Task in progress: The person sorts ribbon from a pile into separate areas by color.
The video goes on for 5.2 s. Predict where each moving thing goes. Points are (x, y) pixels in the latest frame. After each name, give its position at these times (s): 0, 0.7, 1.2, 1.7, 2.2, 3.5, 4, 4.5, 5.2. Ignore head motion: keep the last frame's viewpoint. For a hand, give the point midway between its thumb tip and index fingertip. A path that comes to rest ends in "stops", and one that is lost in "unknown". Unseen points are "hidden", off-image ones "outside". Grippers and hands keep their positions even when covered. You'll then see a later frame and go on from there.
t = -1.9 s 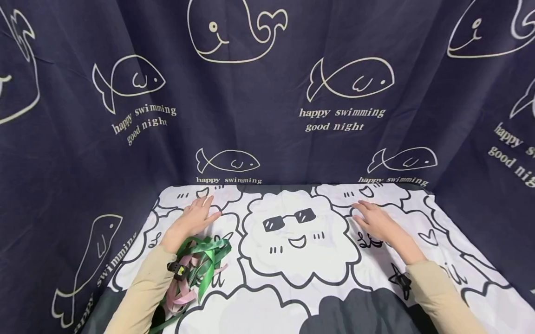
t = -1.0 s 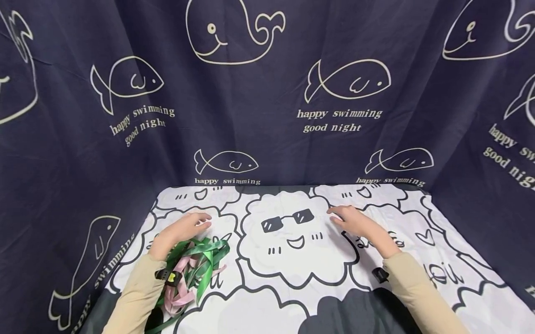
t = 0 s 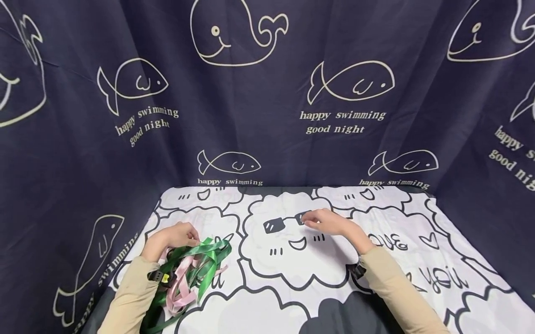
bright green satin ribbon: (206, 251) (205, 231) (221, 221) (242, 234) (247, 231) (275, 215) (281, 217) (288, 212) (295, 215)
left hand: (202, 247) (206, 231) (229, 226) (253, 232) (243, 238) (203, 234) (200, 232) (205, 223) (208, 218)
right hand: (309, 223) (286, 225) (261, 216) (256, 226) (276, 224) (344, 202) (361, 201) (377, 198) (388, 198)

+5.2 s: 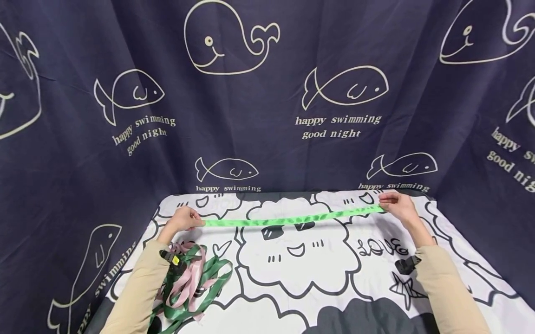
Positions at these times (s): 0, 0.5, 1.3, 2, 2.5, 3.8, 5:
dark green satin ribbon: hidden hidden hidden hidden hidden (223, 275) (227, 264)
left hand: (205, 224) (207, 217) (207, 216) (205, 226) (209, 229) (229, 257) (236, 256)
right hand: (386, 201) (391, 206) (397, 210) (387, 208) (372, 212) (340, 226) (310, 238)

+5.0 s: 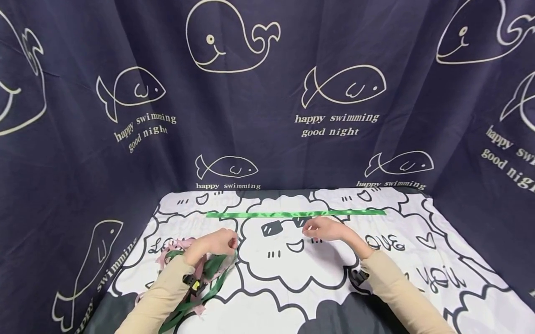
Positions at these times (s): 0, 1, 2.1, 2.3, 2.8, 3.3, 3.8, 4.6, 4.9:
dark green satin ribbon: (227, 260) (255, 254) (294, 227) (294, 225) (294, 228) (294, 228) (294, 226) (298, 222) (300, 220)
left hand: (237, 252) (266, 251) (246, 231) (241, 231) (236, 229) (233, 234) (231, 230) (227, 225) (228, 224)
right hand: (309, 234) (278, 244) (311, 230) (319, 227) (343, 226) (359, 227) (369, 225) (378, 218) (383, 213)

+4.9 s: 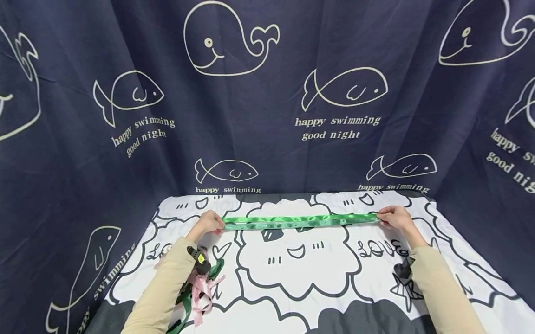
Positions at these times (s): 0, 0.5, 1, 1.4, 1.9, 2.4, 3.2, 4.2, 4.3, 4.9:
dark green satin ribbon: hidden hidden hidden hidden hidden hidden (215, 270) (221, 269) (223, 270) (228, 277)
left hand: (228, 228) (229, 227) (228, 225) (225, 224) (223, 229) (224, 233) (225, 257) (242, 258) (245, 259) (276, 256)
right hand: (385, 216) (390, 214) (394, 212) (393, 206) (382, 212) (371, 218) (356, 235) (316, 244) (312, 245) (284, 245)

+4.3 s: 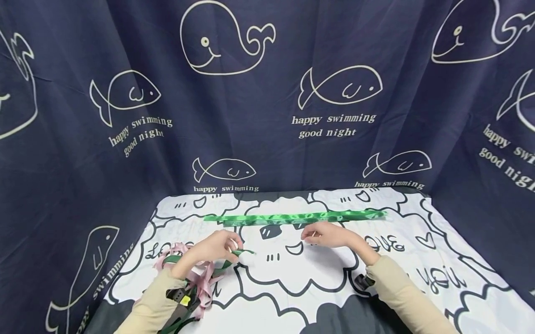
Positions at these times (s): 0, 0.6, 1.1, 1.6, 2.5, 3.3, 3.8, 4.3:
dark green satin ribbon: (222, 267) (227, 275) (233, 274) (240, 260) (265, 238) (288, 236) (291, 234) (292, 231)
left hand: (244, 257) (275, 253) (284, 249) (272, 250) (242, 250) (227, 248) (225, 243) (225, 235)
right hand: (309, 241) (282, 242) (285, 250) (307, 230) (341, 216) (368, 223) (370, 226) (372, 227)

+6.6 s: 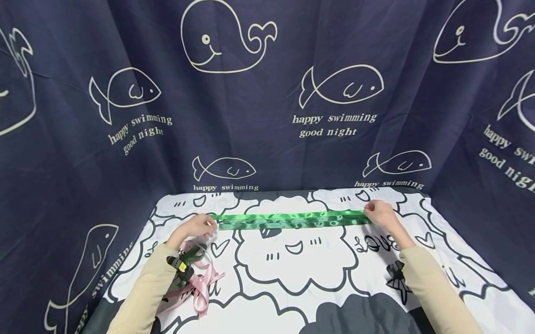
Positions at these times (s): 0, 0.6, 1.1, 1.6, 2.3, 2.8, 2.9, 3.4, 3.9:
dark green satin ribbon: (193, 254) (193, 254) (193, 254) (193, 254) (185, 267) (189, 260) (189, 261) (192, 268) (209, 270)
left hand: (219, 230) (222, 234) (219, 236) (211, 241) (196, 258) (191, 261) (191, 262) (202, 267) (231, 262)
right hand: (373, 211) (354, 221) (349, 228) (342, 234) (322, 242) (307, 243) (305, 245) (296, 248) (287, 250)

